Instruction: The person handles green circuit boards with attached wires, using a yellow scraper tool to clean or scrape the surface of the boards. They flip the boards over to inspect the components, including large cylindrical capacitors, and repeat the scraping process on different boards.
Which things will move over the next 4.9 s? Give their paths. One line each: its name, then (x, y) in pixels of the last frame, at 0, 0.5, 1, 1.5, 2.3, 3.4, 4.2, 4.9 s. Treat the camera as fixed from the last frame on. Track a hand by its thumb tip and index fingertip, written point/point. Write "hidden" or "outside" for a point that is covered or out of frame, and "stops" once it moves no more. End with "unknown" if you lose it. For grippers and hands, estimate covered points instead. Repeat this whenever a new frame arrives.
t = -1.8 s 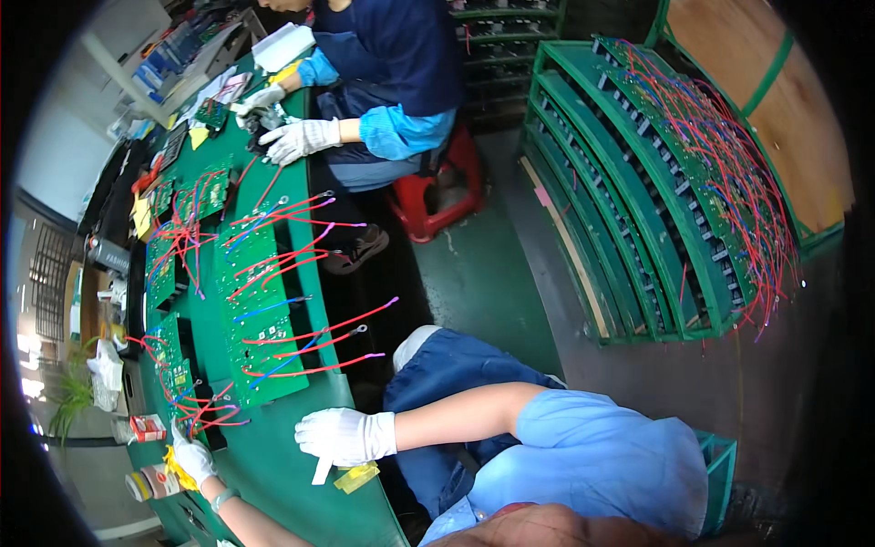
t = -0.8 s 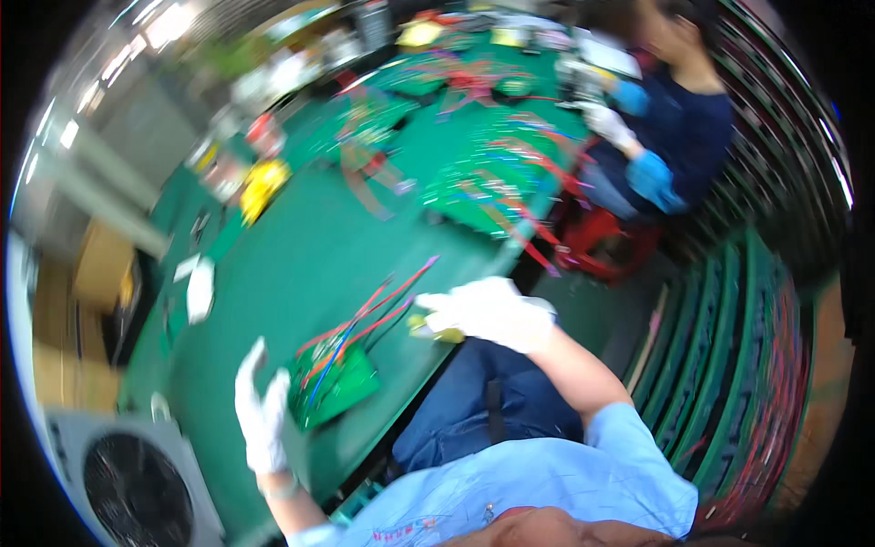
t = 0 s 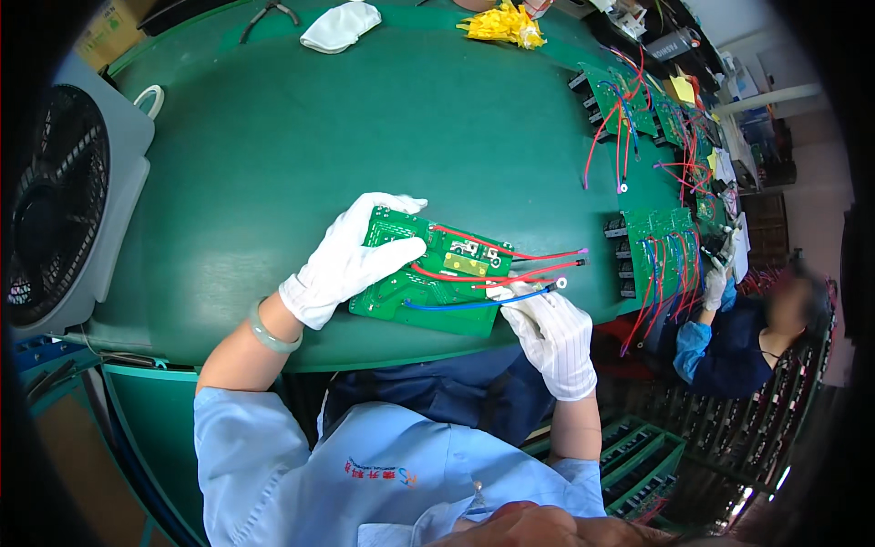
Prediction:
green circuit board with capacitors and wires: (432, 273) (433, 276) (434, 275) (431, 276) (426, 282) (425, 271) (423, 270) (419, 251)
metal scraper blade with taped handle: (503, 294) (510, 300) (493, 299) (492, 292) (497, 279) (568, 334) (540, 289) (539, 298)
short yellow tape strip: (465, 265) (464, 272) (465, 274) (463, 269) (464, 272) (546, 309) (553, 313) (553, 313)
left hand: (412, 248)/(408, 212) (408, 259)/(407, 220) (412, 259)/(410, 220) (410, 252)/(408, 217) (422, 253)/(419, 221) (361, 211)/(390, 212) (346, 185)/(402, 183) (349, 177)/(336, 144)
right hand: (509, 313)/(517, 285) (512, 314)/(512, 296) (519, 316)/(523, 302) (512, 311)/(513, 292) (524, 301)/(491, 272) (550, 347)/(572, 307) (502, 294)/(519, 268) (507, 297)/(520, 265)

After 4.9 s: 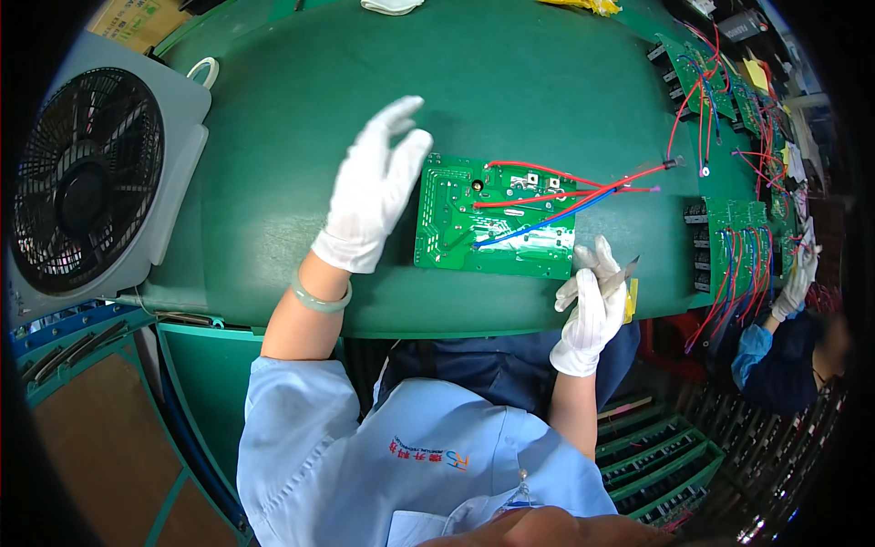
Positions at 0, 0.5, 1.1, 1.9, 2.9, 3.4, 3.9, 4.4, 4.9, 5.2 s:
green circuit board with capacitors and wires: (496, 219) (494, 220) (494, 219) (495, 222) (499, 228) (497, 226) (504, 230) (512, 232) (516, 252) (524, 223)
metal scraper blade with taped handle: (617, 279) (613, 279) (609, 275) (597, 284) (605, 276) (603, 283) (612, 285) (617, 285) (630, 284) (616, 276)
left hand: (424, 138)/(409, 104) (423, 181)/(451, 155) (427, 196)/(454, 156) (414, 184)/(463, 155) (427, 189)/(450, 110) (442, 187)/(440, 105) (434, 193)/(446, 115) (441, 199)/(460, 126) (462, 214)/(482, 198) (450, 209)/(458, 199)
right hand: (584, 274)/(600, 242) (578, 274)/(592, 242) (573, 273)/(584, 243) (567, 281)/(576, 248) (577, 278)/(583, 239) (577, 280)/(584, 235) (585, 280)/(598, 233) (588, 277)/(603, 237) (599, 279)/(610, 240) (582, 269)/(593, 230)

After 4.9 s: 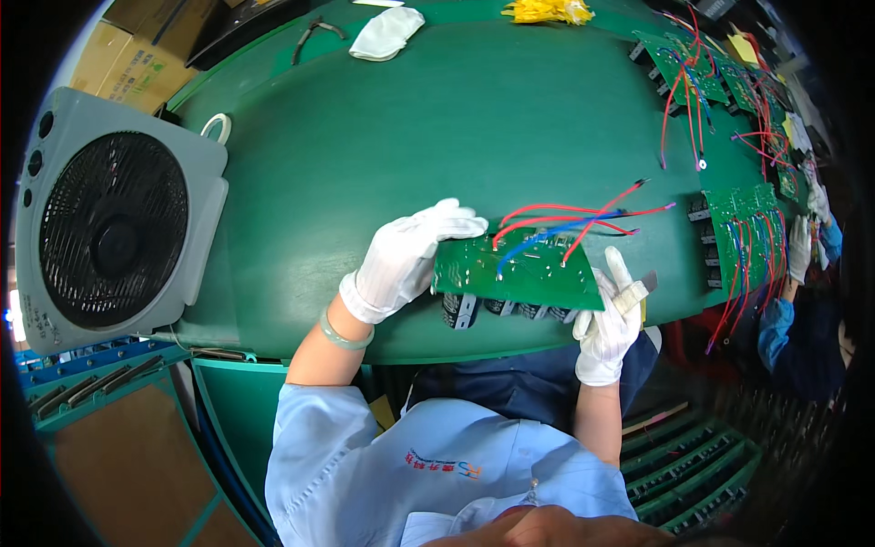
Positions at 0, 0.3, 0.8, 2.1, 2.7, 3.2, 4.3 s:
green circuit board with capacitors and wires: (515, 275) (524, 247) (522, 244) (497, 245) stops
metal scraper blade with taped handle: (634, 293) (620, 286) (620, 284) (600, 288) (587, 296) (564, 285) (559, 285)
left hand: (459, 245)/(477, 229) (454, 240)/(460, 230) (450, 224)/(463, 205) (467, 246)/(453, 200) (462, 230)/(445, 197) (460, 234)/(443, 196) (464, 239)/(450, 197)
right hand: (602, 292)/(611, 252) (585, 284)/(594, 244) (588, 283)/(600, 242) (570, 292)/(568, 260) (572, 313)/(588, 277) (583, 301)/(572, 264) (580, 303)/(566, 267)

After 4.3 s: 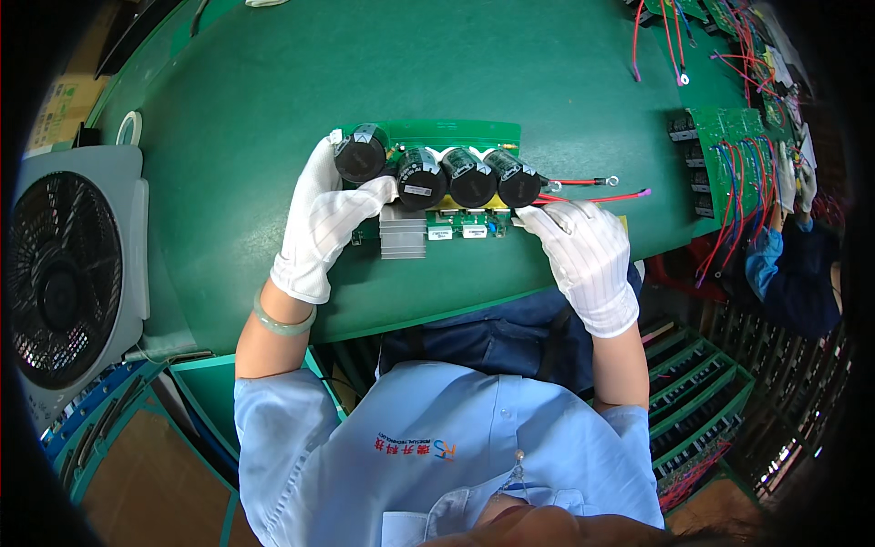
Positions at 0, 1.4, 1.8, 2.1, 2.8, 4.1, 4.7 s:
metal scraper blade with taped handle: (522, 222) (520, 217) (512, 216) (510, 214) (510, 211) (494, 226) (532, 209)
right hand: (550, 240)/(528, 201) (546, 231)/(531, 200) (546, 233)/(522, 205) (549, 232)/(523, 205) (546, 244)/(526, 207) (524, 248)/(512, 215) (548, 235)/(549, 213)

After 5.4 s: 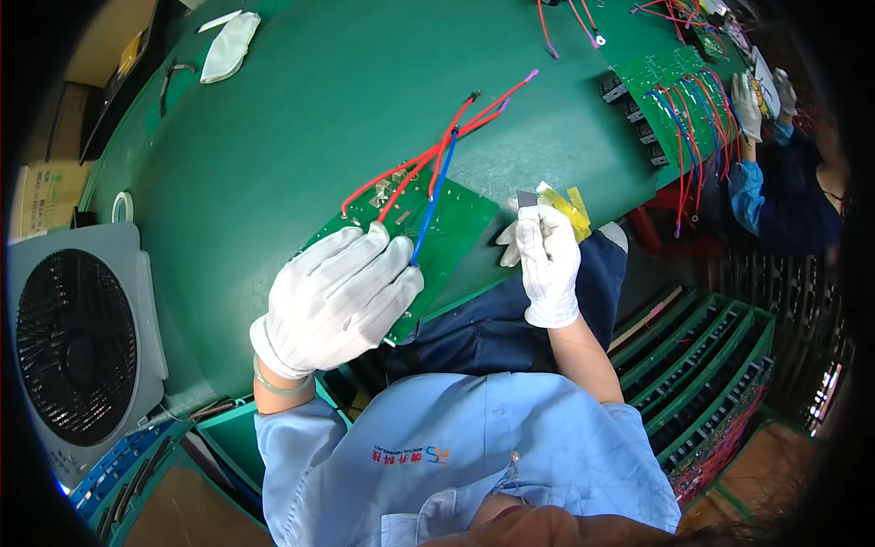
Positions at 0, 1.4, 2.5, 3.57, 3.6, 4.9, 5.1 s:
green circuit board with capacitors and wires: (403, 243) (379, 187) (390, 210) (381, 204) (381, 204) (398, 218) (399, 221)
metal scraper blade with taped handle: (528, 213) hidden (475, 285) (452, 295) (453, 289) (452, 316) (449, 286)
long yellow tape strip: hidden (413, 188) (424, 222) (423, 209) (423, 209) hidden hidden
left hand: (392, 296)/(399, 274) (325, 193)/(327, 176) (345, 207)/(338, 184) (339, 190)/(344, 174) (339, 190)/(344, 173) (362, 219)/(338, 193) (363, 225)/(336, 193)
right hand: (521, 222)/(517, 209) (494, 327)/(463, 314) (487, 295)/(473, 265) (456, 303)/(438, 272) (454, 300)/(439, 270) (460, 302)/(445, 292) (451, 284)/(440, 275)

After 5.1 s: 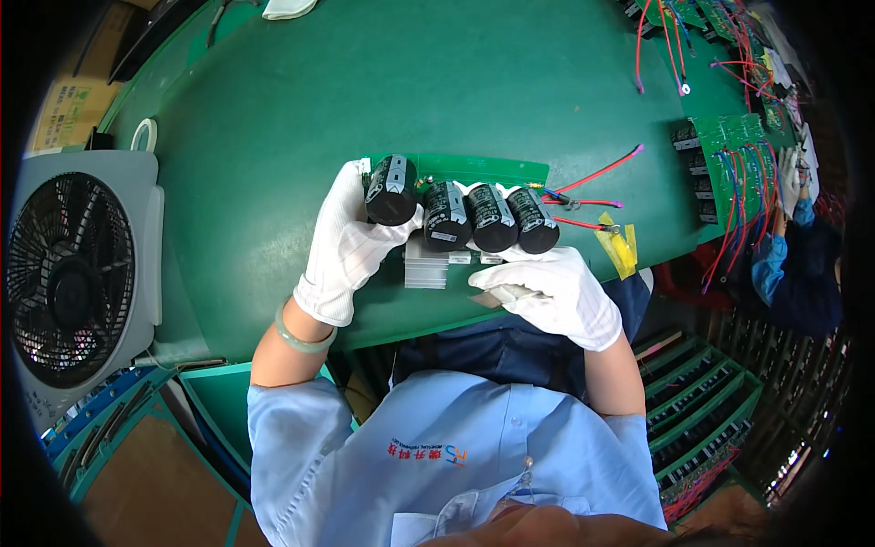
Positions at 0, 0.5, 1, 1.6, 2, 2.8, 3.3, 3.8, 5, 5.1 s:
green circuit board with capacitors and wires: (459, 216) (460, 213) (459, 215) (454, 213) (452, 207) (456, 213) (459, 209) (451, 201) stops
metal scraper blade with taped handle: (496, 295) (487, 319) (520, 306) (552, 290) (562, 233) (554, 236) hidden hidden (538, 222) (538, 216)
long yellow tape strip: hidden hidden hidden hidden (479, 229) (486, 235) (463, 285) (628, 239) (621, 234) (621, 234)
left hand: (420, 212)/(397, 171) (419, 207)/(399, 165) (415, 208)/(398, 164) (409, 204)/(396, 167) (410, 194)/(395, 161) (415, 201)/(395, 162) (419, 198)/(399, 163) (408, 182)/(400, 159) (401, 179)/(400, 160) (400, 180)/(401, 161)
right hand: (499, 293)/(490, 282) (505, 311)/(498, 296) (524, 299)/(515, 287) (553, 289)/(553, 266) (568, 240)/(564, 221) (550, 234)/(556, 214) (501, 335)/(525, 323) (633, 256)/(659, 272) (560, 238)/(558, 204) (558, 233)/(555, 199)

